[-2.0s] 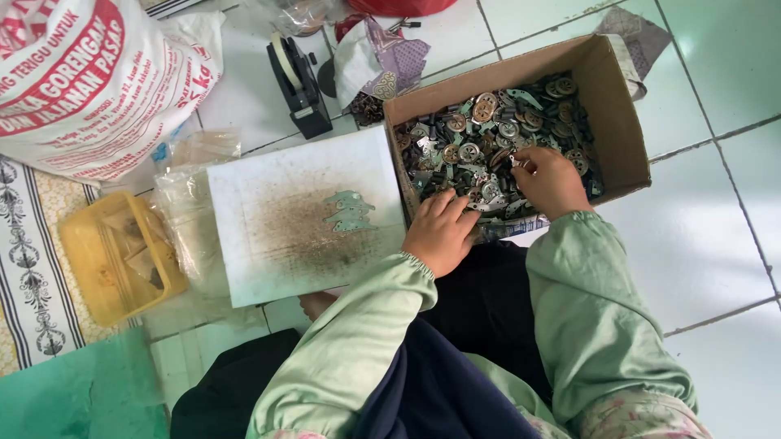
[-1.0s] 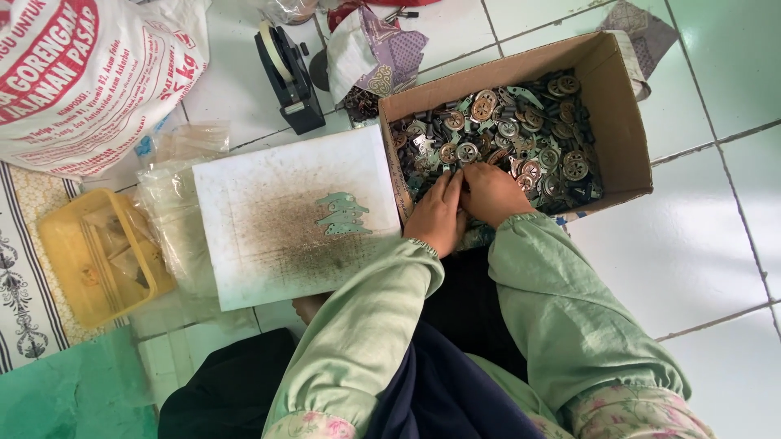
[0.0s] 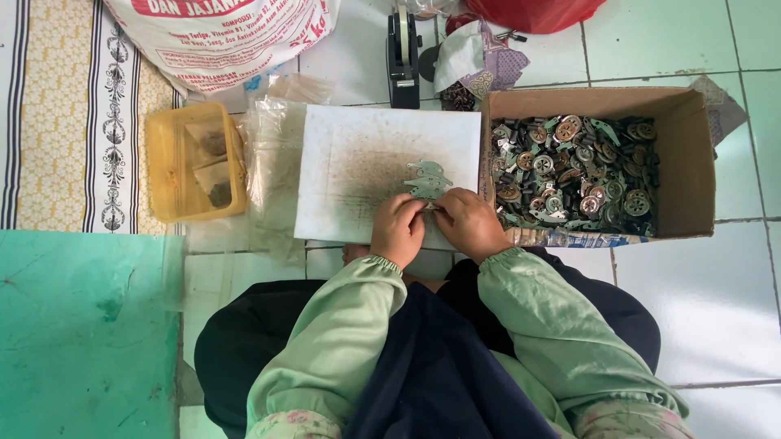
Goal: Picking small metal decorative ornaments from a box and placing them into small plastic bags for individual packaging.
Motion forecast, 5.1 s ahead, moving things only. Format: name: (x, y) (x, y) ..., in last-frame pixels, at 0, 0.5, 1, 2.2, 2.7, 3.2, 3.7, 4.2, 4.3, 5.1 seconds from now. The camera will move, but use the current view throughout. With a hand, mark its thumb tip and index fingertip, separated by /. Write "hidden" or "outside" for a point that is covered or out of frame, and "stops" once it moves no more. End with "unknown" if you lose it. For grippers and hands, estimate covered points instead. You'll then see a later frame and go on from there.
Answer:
flat green metal ornament: hidden hidden hidden hidden hidden hidden hidden (543, 197) (543, 192) (418, 221)
left hand: (418, 214)/(426, 206) (423, 217)/(424, 202) (425, 214)/(426, 198) (538, 224)/(524, 224) (536, 225)/(524, 222) (534, 227)/(523, 222) (533, 227)/(522, 223) (536, 223)/(534, 213) (537, 216)/(543, 200) (418, 243)/(423, 225)
right hand: (438, 212)/(438, 200) (429, 207)/(429, 199) (472, 203)/(472, 192) (581, 198)/(577, 193) (548, 210)/(553, 207) (545, 211)/(547, 201) (550, 206)/(548, 200) (553, 199)/(549, 193) (555, 196)/(551, 189) (430, 224)/(422, 216)

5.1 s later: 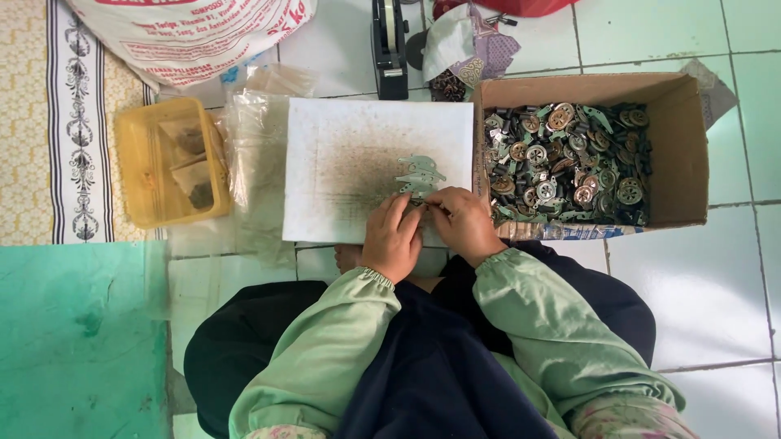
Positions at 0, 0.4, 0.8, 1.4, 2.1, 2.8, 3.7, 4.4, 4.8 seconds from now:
right hand: (432, 204)/(424, 197) (426, 210)/(427, 199) (424, 217)/(428, 195) (426, 219)/(428, 202) stops

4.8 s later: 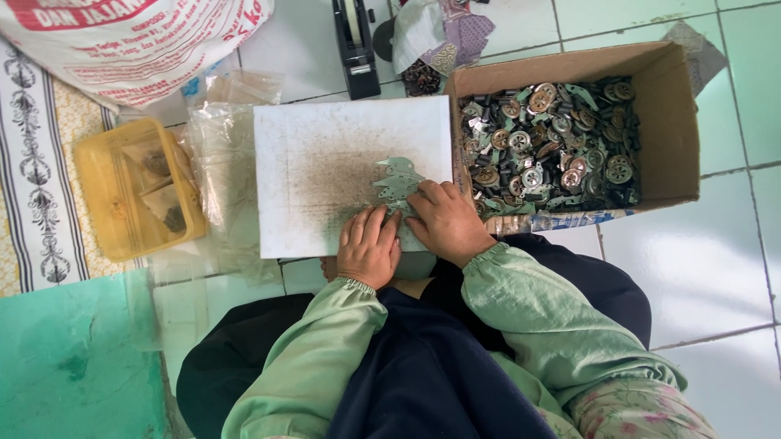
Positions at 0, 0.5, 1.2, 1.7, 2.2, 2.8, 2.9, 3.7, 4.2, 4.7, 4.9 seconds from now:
left hand: (398, 236)/(400, 210) (402, 232)/(405, 206) (504, 191)/(503, 182) (510, 202)/(505, 193) (513, 211)/(510, 195) (508, 208)/(504, 198) (509, 209)/(502, 200) (509, 205)/(502, 200) (509, 203)/(502, 199) (511, 189)/(503, 190) (523, 185)/(514, 186)
right hand: (412, 223)/(411, 198) (569, 178)/(574, 161) (571, 168)/(571, 158) (552, 170)/(562, 151) (564, 161)/(576, 149) (553, 155)/(561, 151) (553, 154)/(561, 151) (555, 161)/(554, 160) (560, 152)/(561, 157) (563, 156)/(562, 158) (563, 159)/(562, 157)

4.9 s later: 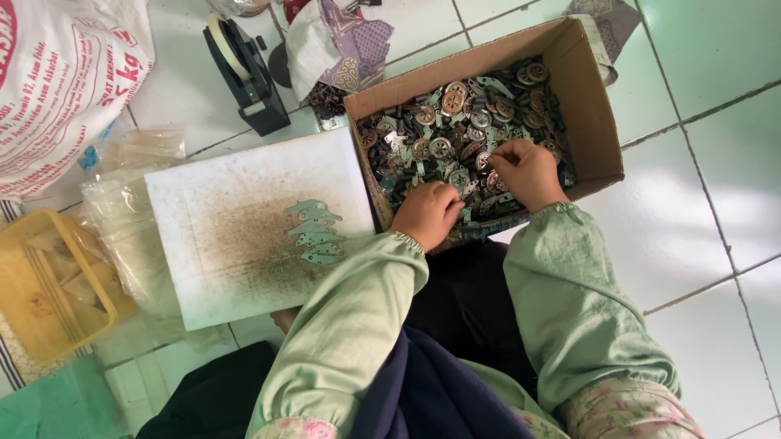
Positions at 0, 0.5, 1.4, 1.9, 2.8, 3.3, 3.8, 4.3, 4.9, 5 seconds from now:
flat green metal ornament: (494, 159) (495, 172) (346, 257) (342, 256) stops
flat green metal ornament: hidden hidden hidden hidden (486, 167) (477, 173) (437, 204) (356, 305) (341, 300) (343, 281)
left hand: (458, 203)/(449, 206) (433, 206)/(429, 199) (330, 275)/(322, 265) (352, 276)/(337, 250) (465, 213)/(465, 197) (455, 215)/(454, 195) (424, 232)/(419, 206) (361, 306)/(351, 301) (335, 309)/(328, 304) (328, 306)/(320, 298)
right hand: (499, 161)/(498, 159) (492, 177)/(489, 158) (361, 258)/(353, 251) (346, 252)/(340, 244) (491, 175)/(486, 167) (480, 182)/(477, 174) (449, 199)/(446, 192) (365, 311)/(355, 309) (362, 292)/(352, 285) (363, 281)/(354, 273)

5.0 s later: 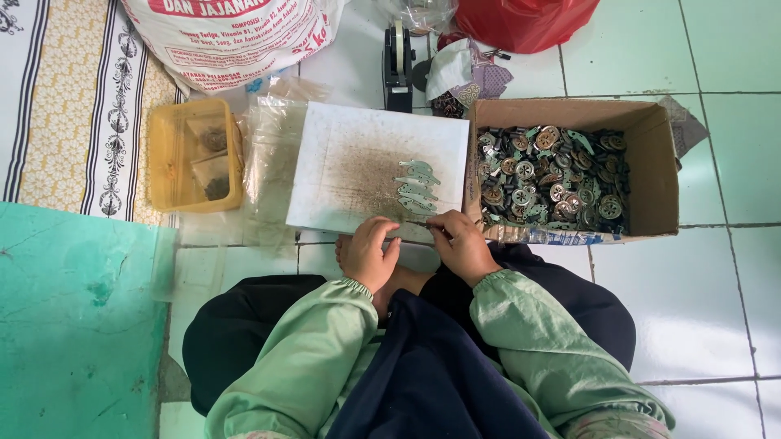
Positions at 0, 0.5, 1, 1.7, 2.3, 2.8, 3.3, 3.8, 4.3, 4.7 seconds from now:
flat green metal ornament: (417, 223) (423, 198) (421, 203) (422, 204) (420, 202) (422, 200) (420, 197) (420, 197) (415, 195) (420, 224)
left hand: (398, 238)/(397, 226) (403, 242)/(406, 228) (403, 245)/(407, 230) (405, 252)/(410, 231) (406, 252)/(410, 231) (407, 250)/(412, 231) (406, 238)/(409, 228) (354, 210)/(356, 202) (235, 218)/(224, 207) (246, 217)/(235, 204)
right hand: (434, 230)/(430, 219) (427, 192)/(420, 183) (421, 206)/(421, 190) (424, 207)/(429, 188) (426, 207)/(431, 188) (427, 205)/(432, 189) (426, 207)/(429, 190) (426, 205)/(431, 186) (423, 205)/(424, 194) (331, 232)/(322, 223)

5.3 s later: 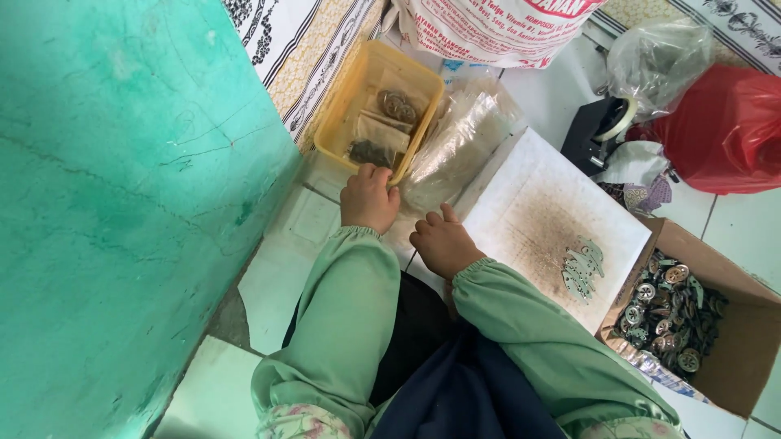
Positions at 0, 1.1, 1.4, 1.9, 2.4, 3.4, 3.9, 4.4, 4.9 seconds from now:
small clear plastic bag: (354, 201) (456, 281) (524, 319) (550, 362) (556, 348) (530, 363) (530, 348) (526, 354) (522, 364)
left hand: (395, 191)/(388, 177) (456, 256)/(459, 247) (499, 322)/(509, 316) (502, 345)/(502, 344) (470, 337)/(470, 329) (520, 375)/(530, 328) (520, 349)/(533, 328) (517, 343)/(516, 346) (509, 358)/(528, 360)
right hand: (422, 242)/(423, 242) (484, 373)/(478, 362) (594, 370)/(652, 344) (606, 378)/(615, 392) (646, 364)/(640, 361) (549, 349)/(557, 362) (542, 339)/(547, 345) (537, 342)/(548, 340) (527, 367)/(529, 361)

